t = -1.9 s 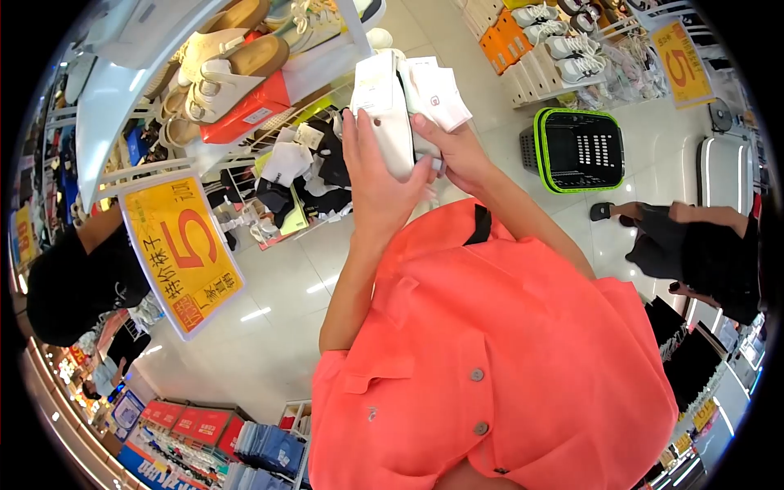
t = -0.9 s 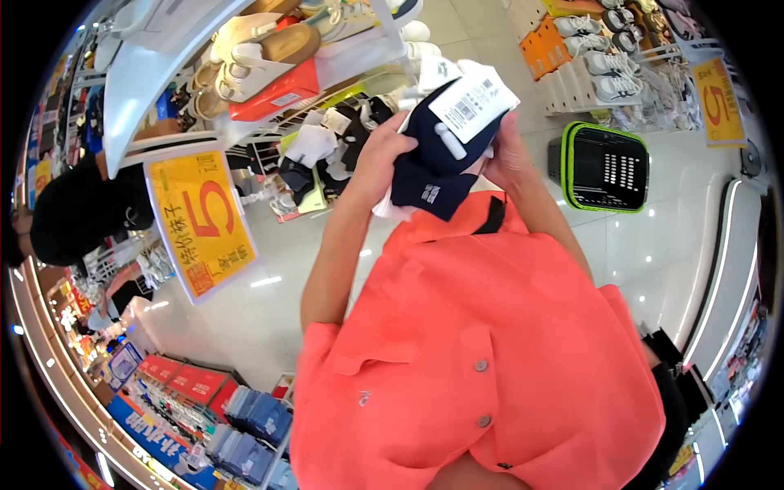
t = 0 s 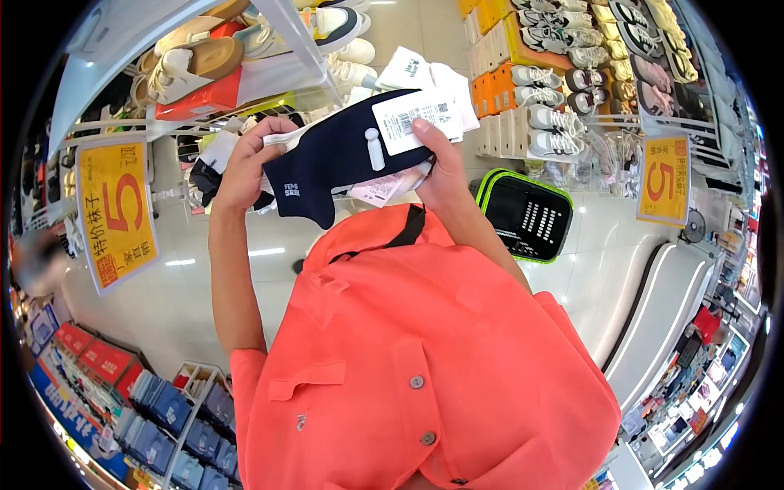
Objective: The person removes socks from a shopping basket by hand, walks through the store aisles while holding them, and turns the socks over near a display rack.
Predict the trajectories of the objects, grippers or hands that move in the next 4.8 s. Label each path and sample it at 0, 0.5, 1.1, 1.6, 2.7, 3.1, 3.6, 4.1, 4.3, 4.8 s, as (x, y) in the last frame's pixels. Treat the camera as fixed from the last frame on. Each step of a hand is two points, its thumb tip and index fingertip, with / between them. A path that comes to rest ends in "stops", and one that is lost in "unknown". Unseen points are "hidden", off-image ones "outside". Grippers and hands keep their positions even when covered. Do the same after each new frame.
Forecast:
navy and white sock bundle: (353, 147) (378, 131) (380, 158) (332, 206) (287, 170) (295, 163) (295, 163) hidden hidden hidden
pale pink and white socks: (392, 184) (398, 173) (402, 190) (353, 229) (381, 231) (350, 219) (352, 228) (518, 348) (546, 371) (567, 385)
striped and light blue sock bundle: hidden hidden hidden hidden (379, 214) (349, 204) (422, 276) (491, 343) (510, 363) (538, 377)
left hand: (282, 151)/(294, 134) (249, 139)/(265, 130) (312, 192)/(275, 179) (312, 207)/(309, 199) (291, 166)/(286, 147) (274, 158)/(272, 150) (340, 228)/(336, 198) (488, 318)/(501, 296) (518, 351)/(536, 339) (552, 363)/(563, 357)
right hand: (416, 123)/(404, 107) (426, 101)/(408, 92) (407, 134)/(389, 128) (360, 168)/(354, 151) (409, 222)/(406, 204) (379, 207)/(385, 186) (398, 215)/(386, 193) (518, 331)/(518, 301) (533, 354)/(535, 335) (551, 371)/(554, 362)

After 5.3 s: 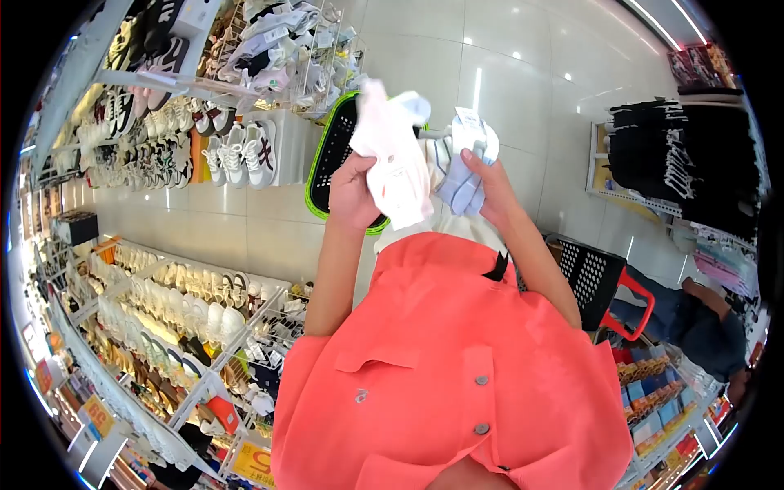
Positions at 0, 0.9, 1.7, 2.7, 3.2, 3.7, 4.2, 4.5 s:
pale pink and white socks: (392, 159) outside outside outside stops
striped and light blue sock bundle: (463, 165) outside outside outside outside outside outside outside
left hand: (370, 161)/(386, 130) outside outside outside outside outside outside outside
right hand: (464, 152)/(457, 143) outside outside outside outside outside outside outside

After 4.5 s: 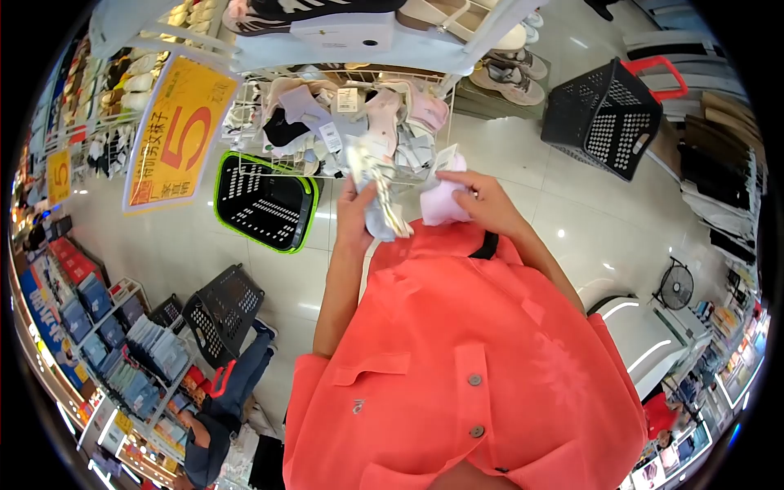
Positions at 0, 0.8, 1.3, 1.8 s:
striped and light blue sock bundle: (375, 194) (379, 126) stops
lilac sock bundle: (445, 196) (437, 173) (425, 160) (372, 165)
left hand: (376, 184)/(370, 164) (415, 164)/(416, 156) (391, 175)/(393, 171) (389, 180)/(388, 157)
right hand: (457, 192)/(442, 177) (458, 176)/(471, 116) (454, 193)/(463, 127) (401, 215)/(387, 173)

